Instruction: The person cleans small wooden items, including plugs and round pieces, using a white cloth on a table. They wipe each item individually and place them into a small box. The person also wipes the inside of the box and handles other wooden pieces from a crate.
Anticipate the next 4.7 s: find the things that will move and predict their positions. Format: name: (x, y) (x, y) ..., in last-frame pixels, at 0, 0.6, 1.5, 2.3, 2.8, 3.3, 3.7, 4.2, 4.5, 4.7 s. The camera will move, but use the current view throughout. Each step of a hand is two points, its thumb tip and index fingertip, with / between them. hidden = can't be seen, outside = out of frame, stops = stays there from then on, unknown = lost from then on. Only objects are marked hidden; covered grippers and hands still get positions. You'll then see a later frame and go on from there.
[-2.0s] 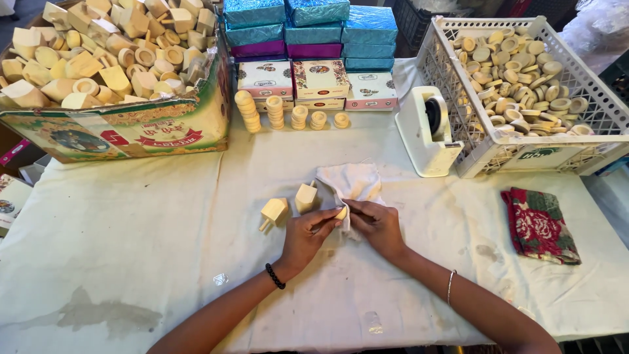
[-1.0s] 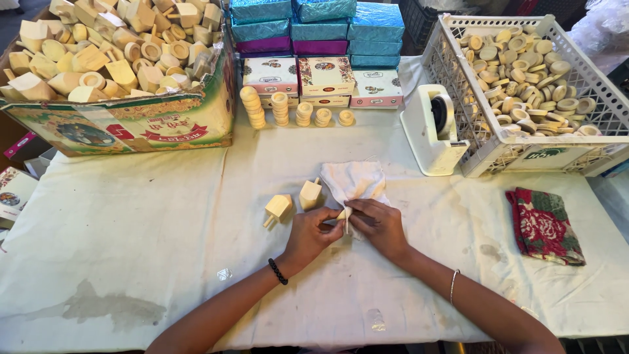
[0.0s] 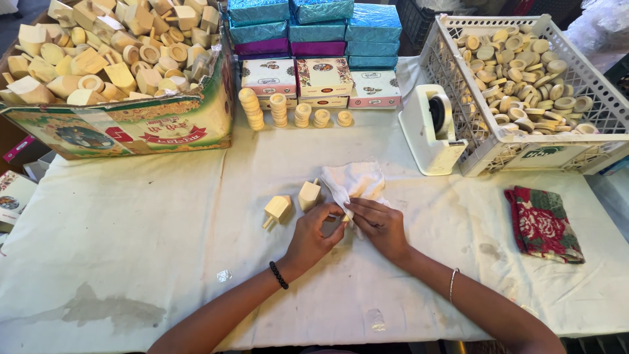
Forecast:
white cloth: (354, 184) (354, 184) (355, 187) (531, 216) (441, 217) (398, 163) (331, 178) stops
small round wooden disc: (346, 217) (346, 216) (348, 214) (515, 181) (416, 190) stops
small round wooden disc: hidden hidden hidden (375, 208) (359, 217) (345, 205) (344, 212) (354, 207) stops
left hand: (345, 224)/(341, 212) (345, 224)/(341, 210) (345, 223)/(344, 210) (368, 219)/(364, 194) (359, 228)/(360, 208) (341, 214)/(342, 199) (347, 219)/(344, 212) (347, 217)/(346, 203) stops
right hand: (355, 214)/(349, 201) (354, 215)/(348, 202) (357, 213)/(354, 198) (531, 187)/(536, 173) (424, 188)/(425, 179) (422, 168)/(419, 160) (358, 217)/(346, 205) (361, 206)/(354, 195) (361, 217)/(350, 204) (361, 205)/(357, 194)

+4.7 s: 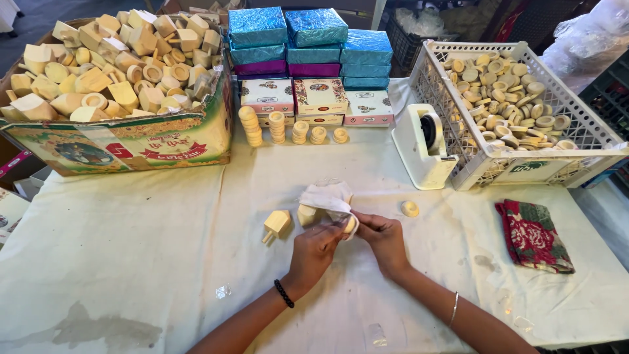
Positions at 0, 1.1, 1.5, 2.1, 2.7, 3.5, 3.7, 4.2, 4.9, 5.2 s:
white cloth: (328, 201) (434, 213) (426, 212) (392, 175) (322, 208) (335, 226) (350, 220) (355, 227) (358, 235) (354, 238)
small round wooden disc: (350, 225) (393, 202) (405, 195) (393, 208) stops
faceted wooden top with peg: (306, 215) (339, 225) (337, 227) (335, 226) (330, 226) (322, 227) (359, 224) (358, 231) (355, 229) (354, 228)
left hand: (342, 236)/(344, 225) (338, 235)/(333, 207) (337, 243)/(333, 212) (332, 241)/(328, 217) (329, 242)/(320, 223) (342, 239)/(318, 202) (340, 233)/(330, 224) (344, 240)/(351, 249) (349, 251)/(344, 247) (343, 246)/(345, 255)
right hand: (356, 223)/(351, 213) (417, 190)/(413, 184) (412, 184)/(408, 182) (414, 177)/(406, 167) (335, 245)/(321, 221) (347, 248)/(335, 224) (353, 237)/(356, 216) (357, 224)/(360, 223) (355, 223)/(350, 229) (359, 232)/(351, 229)

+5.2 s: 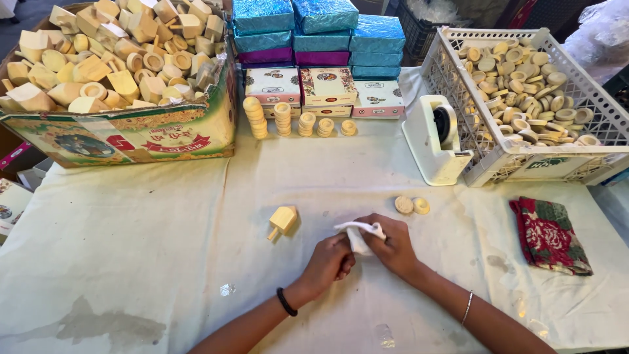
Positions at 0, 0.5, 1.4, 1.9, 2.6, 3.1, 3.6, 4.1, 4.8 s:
white cloth: (361, 235) (373, 211) (350, 231) (355, 234) (338, 232) (343, 227) (349, 236) stops
faceted wooden top with peg: (360, 224) (358, 222) (358, 235) (358, 243) hidden hidden (357, 240) stops
left hand: (349, 242)/(351, 251) (345, 226)/(348, 242) (339, 247)/(341, 248) (338, 242)/(343, 231) (334, 243)/(336, 237) (333, 236)/(339, 230) (341, 240)/(339, 237) stops
right hand: (365, 229)/(358, 225) (381, 214)/(373, 208) (349, 252)/(342, 228) (363, 214)/(349, 232) (343, 245)/(338, 214) (343, 242)/(340, 219) (349, 249)/(342, 226) (352, 247)/(341, 227) (353, 246)/(342, 233)

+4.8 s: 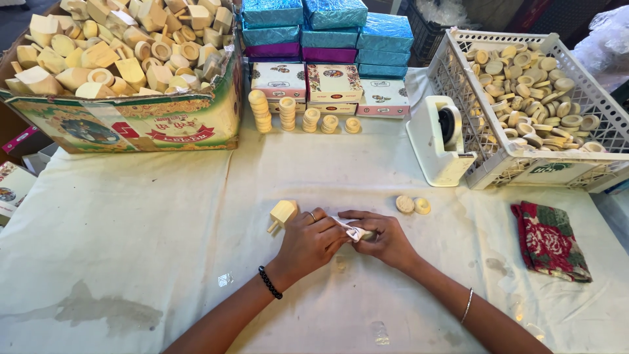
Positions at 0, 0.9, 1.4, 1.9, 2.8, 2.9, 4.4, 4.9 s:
white cloth: (350, 229) (338, 216) (339, 220) (336, 226) (346, 235) (346, 240) (399, 183) (351, 228)
faceted wooden top with peg: (364, 234) (357, 238) (353, 239) hidden hidden hidden hidden (414, 186)
faceted wooden top with peg: (284, 211) (284, 211) (284, 211) (284, 211) (284, 211) (284, 211) (337, 214) (349, 233)
left hand: (347, 238)/(345, 234) (341, 225)/(327, 232) (343, 235)/(339, 230) (328, 233)/(334, 238) (341, 239)/(342, 243) (340, 250)/(343, 245) (320, 227)/(316, 219) (333, 242)/(340, 241)
right hand: (356, 244)/(346, 230) (353, 236)/(349, 214) (348, 251)/(342, 218) (350, 257)/(342, 230) (346, 256)/(344, 220) (348, 258)/(345, 220) (403, 182)/(400, 170) (354, 239)/(348, 220)

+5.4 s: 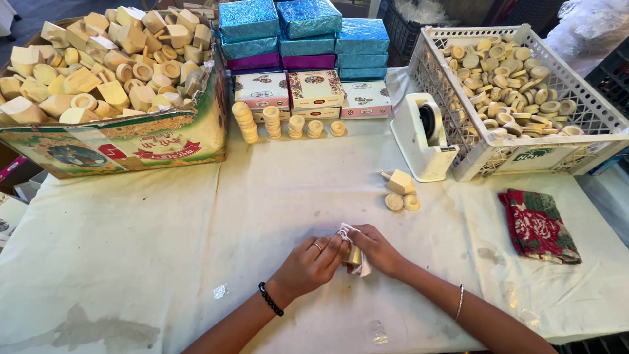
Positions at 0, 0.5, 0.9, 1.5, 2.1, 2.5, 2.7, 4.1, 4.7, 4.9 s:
white cloth: (355, 246) (365, 238) (351, 219) (348, 244) (363, 248) (366, 250) (364, 249) (348, 239) (344, 236) (342, 231)
faceted wooden top with peg: (352, 256) (351, 229) (339, 221) (348, 235) (358, 249) (359, 247) (357, 251) (350, 245) (335, 223) (336, 216)
left hand: (334, 252)/(340, 239) (329, 237)/(331, 223) (329, 235)/(335, 242) (337, 264)/(337, 261) (334, 255)/(338, 243) (332, 253)/(339, 238) (331, 253)/(337, 243) (342, 258)/(346, 254) (331, 240)/(334, 243) (332, 232)/(337, 244)
right hand: (349, 230)/(344, 246) (354, 216)/(339, 227) (355, 228)/(348, 203) (345, 245)/(349, 246) (356, 219)/(346, 237) (359, 223)/(348, 233) (358, 221)/(346, 233) (352, 229)/(349, 235) (351, 223)/(349, 194) (345, 223)/(345, 197)

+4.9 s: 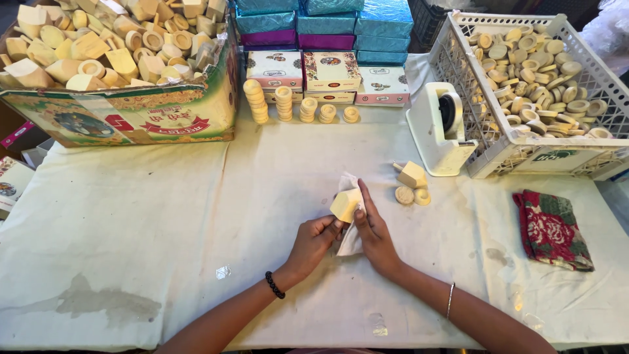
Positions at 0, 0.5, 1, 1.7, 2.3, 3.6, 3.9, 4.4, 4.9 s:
white cloth: (350, 221) (347, 239) (348, 239) (340, 217) (338, 214) (336, 238) (336, 242) (338, 213) (338, 224)
faceted wooden top with peg: (346, 206) (339, 200) (335, 204) (328, 211) (331, 222) (338, 213) (338, 214) (330, 196) (336, 206)
left hand: (340, 222)/(344, 233) (344, 230)/(337, 229) (342, 230)/(326, 182) (347, 233)/(324, 195) (347, 245)/(338, 209) (341, 250)/(328, 197) (341, 250)/(330, 197) (338, 218)/(329, 188) (337, 223)/(341, 199)
right hand: (354, 214)/(356, 187) (347, 215)/(336, 205) (346, 214)/(333, 210) (358, 229)/(344, 214) (336, 265)/(341, 243) (347, 243)/(334, 232) (354, 250)/(338, 237) (352, 228)/(358, 206) (352, 231)/(349, 221)

